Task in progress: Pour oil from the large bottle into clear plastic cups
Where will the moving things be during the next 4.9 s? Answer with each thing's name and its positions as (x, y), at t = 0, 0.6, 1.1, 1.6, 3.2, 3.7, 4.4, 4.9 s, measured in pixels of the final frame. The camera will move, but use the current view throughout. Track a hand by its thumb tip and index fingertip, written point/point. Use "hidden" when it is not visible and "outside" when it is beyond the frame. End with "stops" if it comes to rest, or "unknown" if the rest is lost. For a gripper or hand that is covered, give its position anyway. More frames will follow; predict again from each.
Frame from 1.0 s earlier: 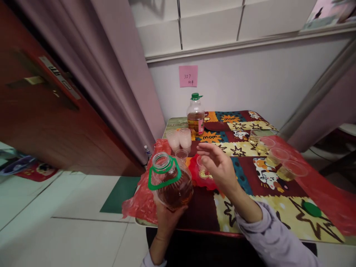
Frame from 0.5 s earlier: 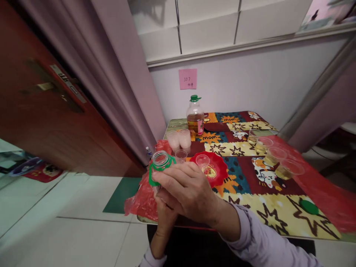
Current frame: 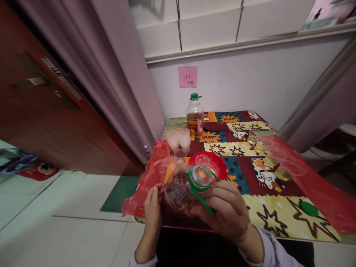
large clear oil bottle with green handle: (184, 190) (194, 193) (197, 195) (174, 194) (158, 192) (160, 192) stops
left hand: (158, 185)/(161, 185) (169, 185)/(172, 180) unknown
right hand: (195, 206)/(201, 206) (211, 205)/(229, 196) (203, 221)/(228, 187) (186, 206)/(211, 172) (175, 185)/(191, 164) (179, 183)/(195, 162) stops

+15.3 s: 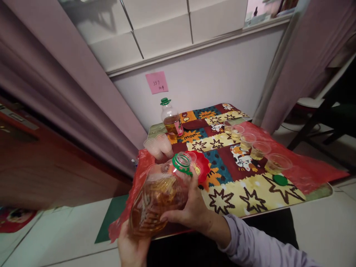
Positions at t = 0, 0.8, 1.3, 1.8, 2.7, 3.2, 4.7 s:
large clear oil bottle with green handle: (160, 198) (145, 206) (149, 202) (150, 201) (150, 199) (151, 198) (153, 198)
left hand: (131, 217)/(133, 207) (109, 232)/(113, 221) (120, 222)/(121, 214) (121, 218)/(124, 211) (119, 213)/(123, 206) (121, 211)/(124, 204) (124, 208)/(128, 199)
right hand: (156, 225)/(189, 164) (152, 216)/(173, 165) (158, 207)/(178, 163) (162, 198)/(178, 162) (166, 192)/(179, 161) (167, 190)/(177, 162) (170, 187)/(178, 164)

